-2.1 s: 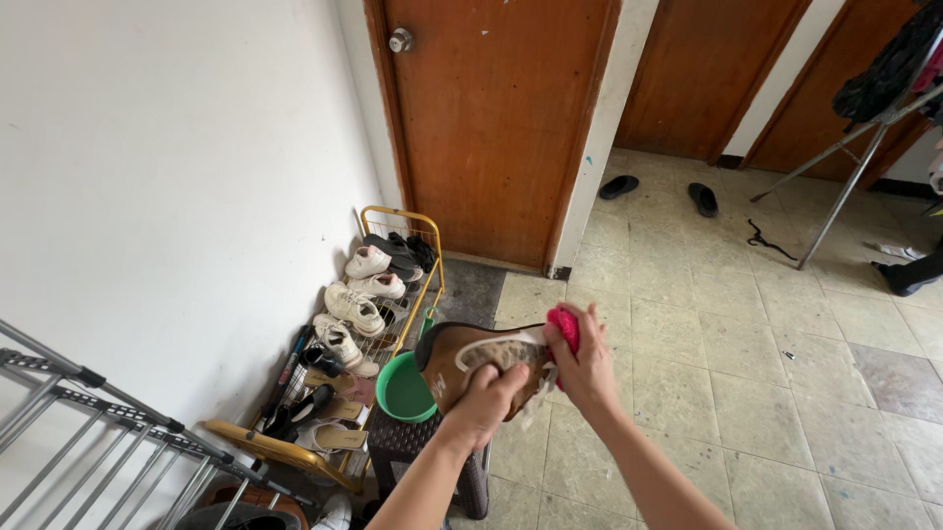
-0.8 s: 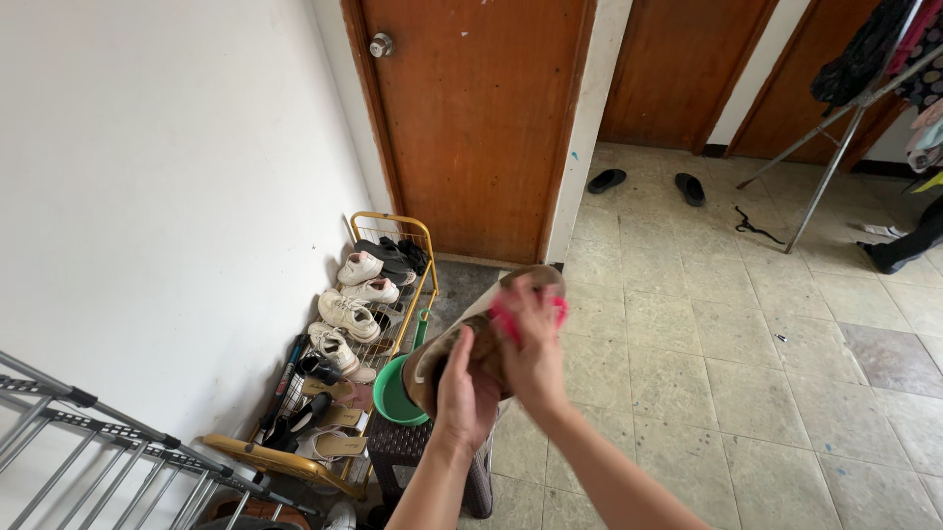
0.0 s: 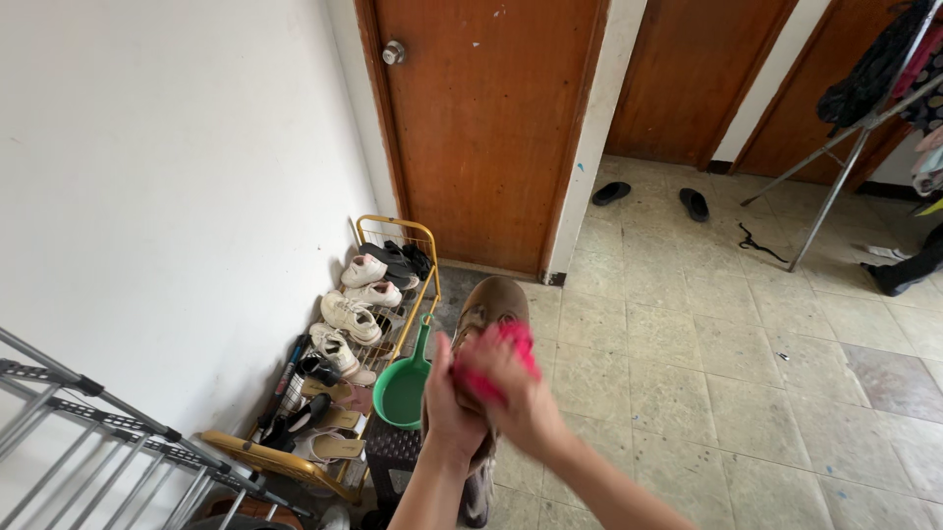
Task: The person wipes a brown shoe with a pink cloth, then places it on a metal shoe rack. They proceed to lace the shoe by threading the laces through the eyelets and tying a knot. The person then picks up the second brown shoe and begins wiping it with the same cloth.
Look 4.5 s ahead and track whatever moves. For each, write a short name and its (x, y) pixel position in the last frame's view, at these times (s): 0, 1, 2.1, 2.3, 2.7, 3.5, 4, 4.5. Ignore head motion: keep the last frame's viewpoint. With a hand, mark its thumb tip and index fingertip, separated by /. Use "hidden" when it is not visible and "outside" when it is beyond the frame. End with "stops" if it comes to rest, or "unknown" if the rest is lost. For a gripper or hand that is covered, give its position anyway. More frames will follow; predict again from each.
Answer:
brown sneaker: (483, 336) (476, 362) (432, 333) (453, 349) (490, 366) (421, 320) (487, 373) (416, 334)
pink cloth: (497, 358) (536, 317) (517, 468) (544, 348) (494, 275) (464, 431) (494, 281) (493, 438)
white shoelace: hidden (470, 343) (413, 315) (434, 325) (478, 346) (405, 309) (479, 344) (401, 323)
left hand: (433, 331)/(490, 326) (396, 345)/(476, 322) (349, 326)/(416, 292) (371, 333)/(440, 305) (419, 334)/(496, 321) (349, 314)/(409, 281) (421, 331)/(487, 318) (346, 332)/(402, 299)
right hand: (481, 384)/(465, 353) (526, 319)/(536, 282) (520, 436)/(511, 427) (549, 362)/(549, 334) (496, 302)/(493, 278) (473, 444)/(457, 433) (502, 296)/(496, 286) (496, 425)/(480, 410)

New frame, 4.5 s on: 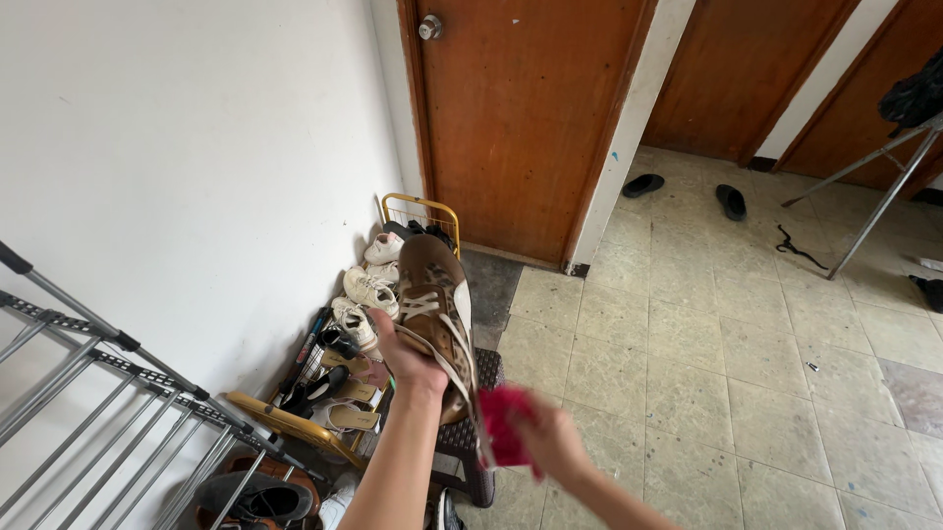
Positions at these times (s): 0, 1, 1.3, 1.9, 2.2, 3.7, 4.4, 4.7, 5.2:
brown sneaker: (435, 317) (497, 316) (456, 330) (481, 301) (406, 346) (389, 358) (345, 335) (347, 337) (392, 336)
pink cloth: (505, 425) (477, 341) (562, 386) (478, 340) (516, 420) (426, 371) (418, 397) (439, 444) (432, 480)
white shoelace: (420, 305) (439, 313) (446, 315) (406, 328) (387, 334) (364, 358) (320, 323) (341, 325) (372, 329)
left hand: (366, 310)/(422, 281) (415, 325)/(487, 309) (385, 315)/(455, 296) (402, 326)/(475, 310) (353, 347)/(389, 335) (377, 371)/(388, 362) (344, 350)/(358, 340) (322, 338)/(337, 326) (386, 352)/(391, 334)
right hand: (508, 413)/(493, 397) (487, 379)/(482, 343) (560, 381)/(538, 373) (464, 370)/(464, 355) (525, 389)/(512, 387) (439, 397)/(431, 376) (420, 408)/(425, 401) (462, 395)/(435, 408) (453, 399)/(429, 417)

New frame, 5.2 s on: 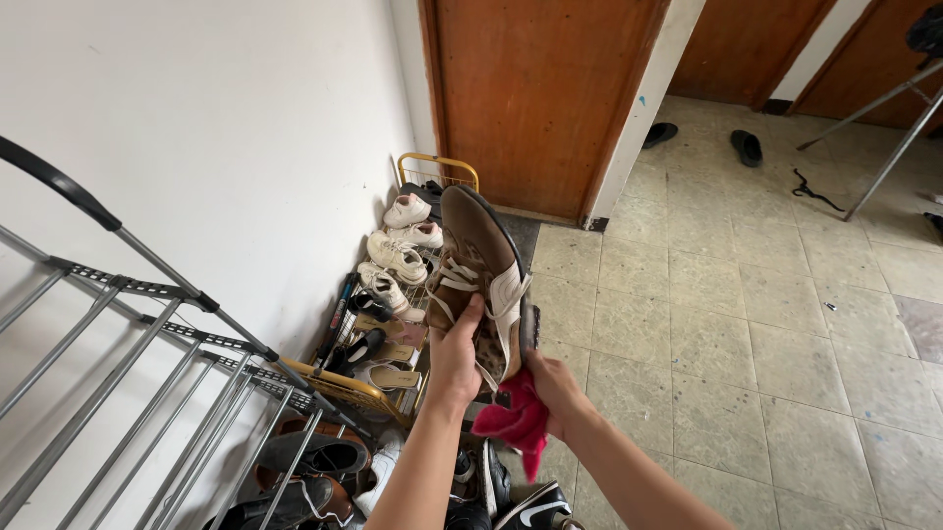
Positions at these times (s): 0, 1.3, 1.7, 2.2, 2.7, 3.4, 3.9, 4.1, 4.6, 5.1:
brown sneaker: (477, 283) (542, 320) (532, 327) (488, 343) (480, 354) (450, 393) (441, 399) (445, 397) (477, 409) (508, 391)
pink cloth: (516, 421) (609, 305) (593, 267) (540, 297) (533, 302) (561, 364) (516, 359) stops
white shoelace: (457, 277) (529, 315) (558, 320) hidden hidden (470, 393) (461, 396) (466, 395) (492, 411) (520, 389)
left hand: (475, 298)/(475, 281) (505, 301)/(531, 303) (554, 324)/(563, 326) (555, 337)/(547, 327) (546, 353)/(532, 338) (468, 368)/(463, 381) (459, 368)/(457, 378) (459, 366)/(463, 379) (490, 374)/(488, 395) (514, 340)/(487, 382)
right hand: (529, 345)/(506, 363) (604, 329)/(604, 309) (607, 248)/(599, 242) (553, 291)/(536, 276) (551, 305)/(536, 287) (562, 339)/(559, 334) (546, 341)/(546, 336) (546, 345)/(547, 345) (514, 431)/(511, 360) (540, 411)/(536, 375)

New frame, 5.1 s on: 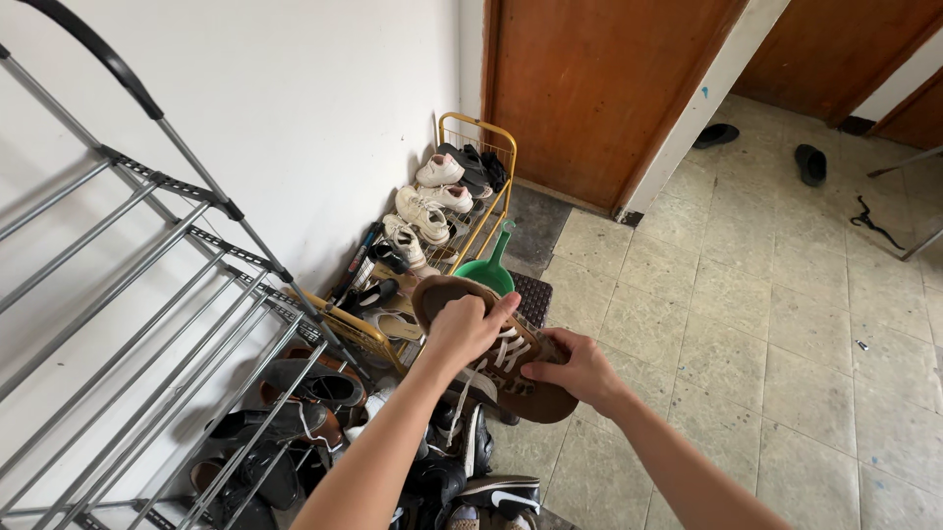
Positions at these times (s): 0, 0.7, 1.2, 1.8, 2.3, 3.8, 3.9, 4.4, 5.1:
brown sneaker: (498, 350) (482, 362) (444, 352) (452, 332) (451, 330) (380, 351) (355, 353) (153, 342) (124, 315)
green water dipper: (485, 278) (485, 278) (485, 278) (496, 261) (519, 261) (498, 290) stops
white shoelace: (510, 350) (485, 364) (456, 360) (465, 342) (461, 341) (392, 358) (369, 359) (159, 316) (127, 309)
left hand: (513, 302)/(480, 339) (473, 341)/(466, 343) (452, 345)/(436, 351) (459, 328)/(447, 333) (457, 326)/(446, 331) (386, 330)/(372, 333) (362, 330)/(347, 333) (137, 283)/(134, 278) (101, 312)/(99, 314)
right hand: (525, 374)/(529, 342) (512, 368)/(511, 361) (523, 319)/(524, 298) (506, 310)/(506, 308) (536, 305)/(533, 300) (407, 311)/(393, 257) (376, 323)/(372, 272) (167, 329)/(191, 250) (126, 293)/(139, 277)

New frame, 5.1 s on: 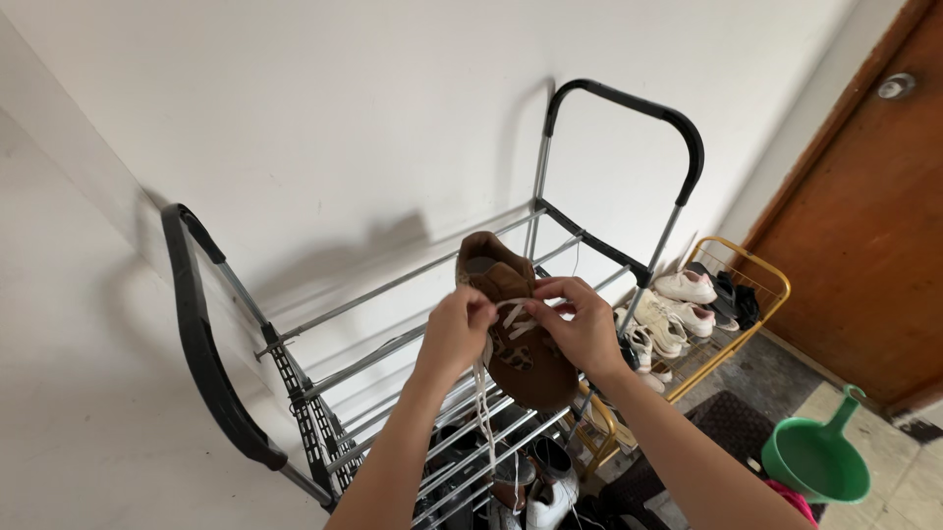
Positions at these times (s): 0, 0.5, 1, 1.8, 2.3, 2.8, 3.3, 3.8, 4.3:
brown sneaker: (513, 318) (508, 327) (504, 329) (505, 321) (505, 321) (519, 334) (519, 346) (511, 343) (535, 373)
white shoelace: (514, 314) (516, 317) (511, 325) (512, 318) (508, 319) (519, 330) (519, 335) (509, 327) (506, 320)
left hand: (495, 308)/(486, 307) (505, 330)/(493, 344) (495, 326)/(469, 324) (460, 325)/(467, 317) (460, 308)/(449, 316) (490, 302)/(480, 280) (486, 305)/(469, 277) (479, 323)/(464, 340) (466, 317)/(446, 331)
right hand: (530, 303)/(536, 293) (533, 305)/(528, 283) (556, 289)/(553, 279) (543, 297)/(548, 293) (554, 296)/(561, 293) (506, 295)/(497, 286) (515, 283)/(509, 260) (534, 305)/(538, 301) (564, 313)/(581, 324)

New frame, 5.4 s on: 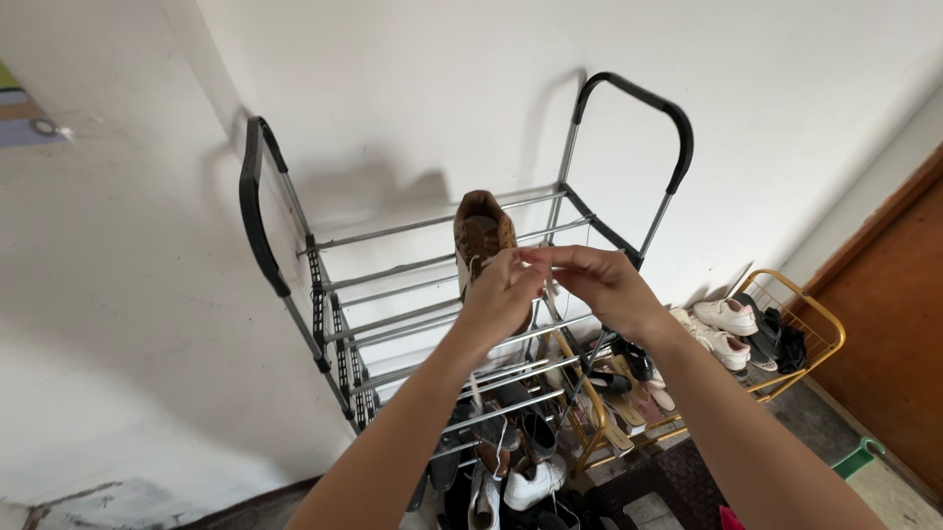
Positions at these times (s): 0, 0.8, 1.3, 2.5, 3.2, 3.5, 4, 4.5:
brown sneaker: (485, 247) (485, 247) (485, 247) (500, 254) (502, 253) (497, 250) (497, 254) (530, 250)
white shoelace: (533, 268) (496, 290) (505, 260) (499, 260) (499, 260) (473, 223) (499, 262) (523, 250)
left hand: (542, 264)/(527, 256) (493, 291)/(485, 292) (503, 249)/(497, 247) (485, 238)/(481, 252) (487, 253)/(482, 255) (445, 198)/(444, 207) (479, 264)/(470, 255) (491, 236)/(489, 231)
right hand: (554, 275)/(528, 255) (562, 267)/(574, 253) (515, 259)/(510, 255) (505, 249)/(503, 245) (504, 247)/(499, 240) (506, 230)/(504, 230) (516, 229)/(516, 225) (562, 255)/(574, 248)

